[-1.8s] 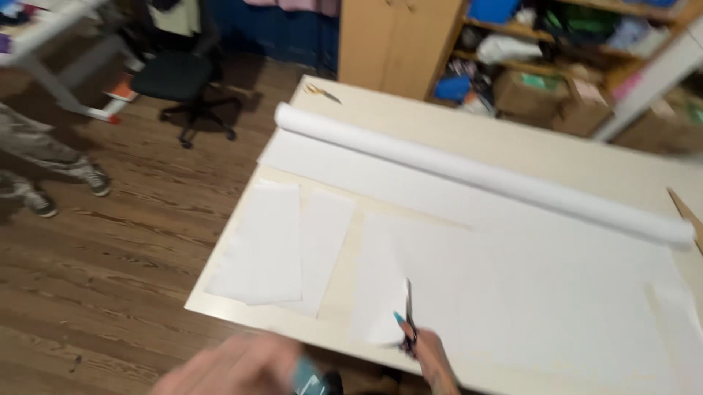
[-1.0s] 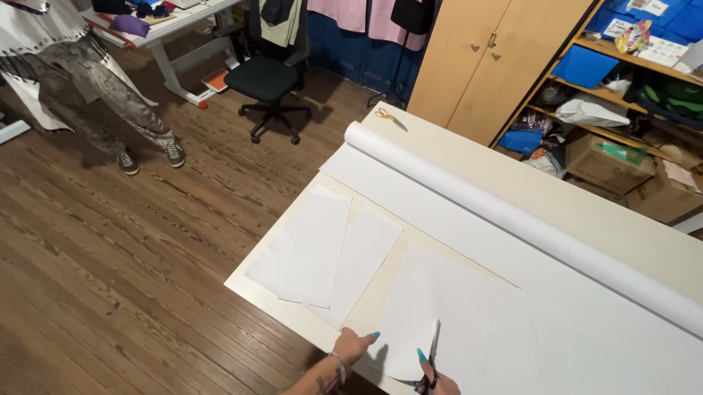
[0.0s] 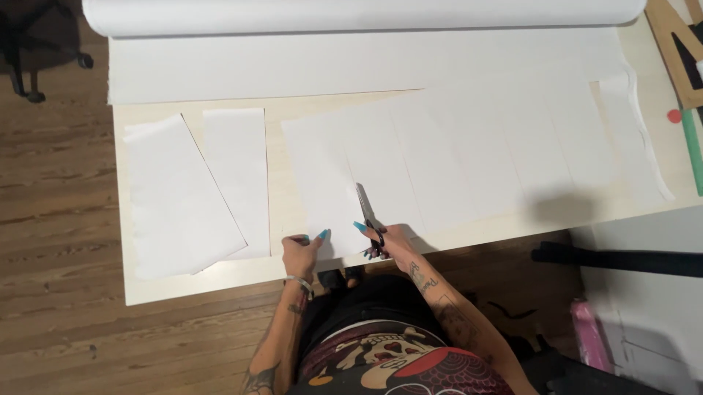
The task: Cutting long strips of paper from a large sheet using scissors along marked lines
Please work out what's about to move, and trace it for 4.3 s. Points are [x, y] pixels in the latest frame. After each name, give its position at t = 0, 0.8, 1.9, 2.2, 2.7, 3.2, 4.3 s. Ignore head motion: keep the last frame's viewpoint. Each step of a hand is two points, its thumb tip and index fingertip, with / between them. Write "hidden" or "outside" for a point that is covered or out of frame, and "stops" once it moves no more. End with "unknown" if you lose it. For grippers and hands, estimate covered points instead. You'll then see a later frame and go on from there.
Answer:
black-handled scissors: [370, 219] [360, 205] [356, 205] [354, 195] [350, 188] [344, 179] [332, 160]
right hand: [357, 226]/[370, 244] [348, 216]/[362, 231] [346, 216]/[362, 229] [343, 209]/[361, 222] [338, 199]/[356, 214] [330, 189]/[347, 203] [318, 170]/[331, 185]

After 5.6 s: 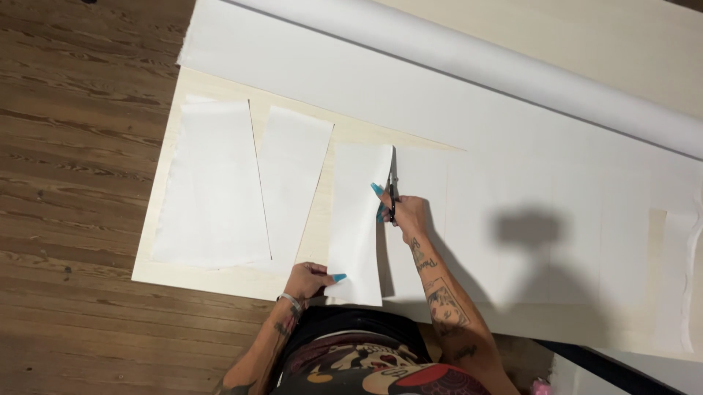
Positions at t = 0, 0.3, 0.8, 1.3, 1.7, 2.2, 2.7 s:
black-handled scissors: [393, 188] [395, 186] [483, 304] [473, 346] [469, 340] stops
white paper strip: [357, 224] [355, 223] [351, 217] [329, 206] stops
left hand: [336, 282]/[326, 274] [335, 283]/[326, 273] [348, 276]/[353, 250] [379, 290]/[375, 276] [426, 316]/[423, 319] [408, 291]/[398, 292] [413, 296]/[402, 294]
right hand: [375, 191]/[384, 210] [380, 189]/[387, 205] [467, 307]/[460, 321] [463, 363]/[463, 384] [460, 352]/[459, 366] [459, 354]/[459, 367] [454, 350]/[453, 364]

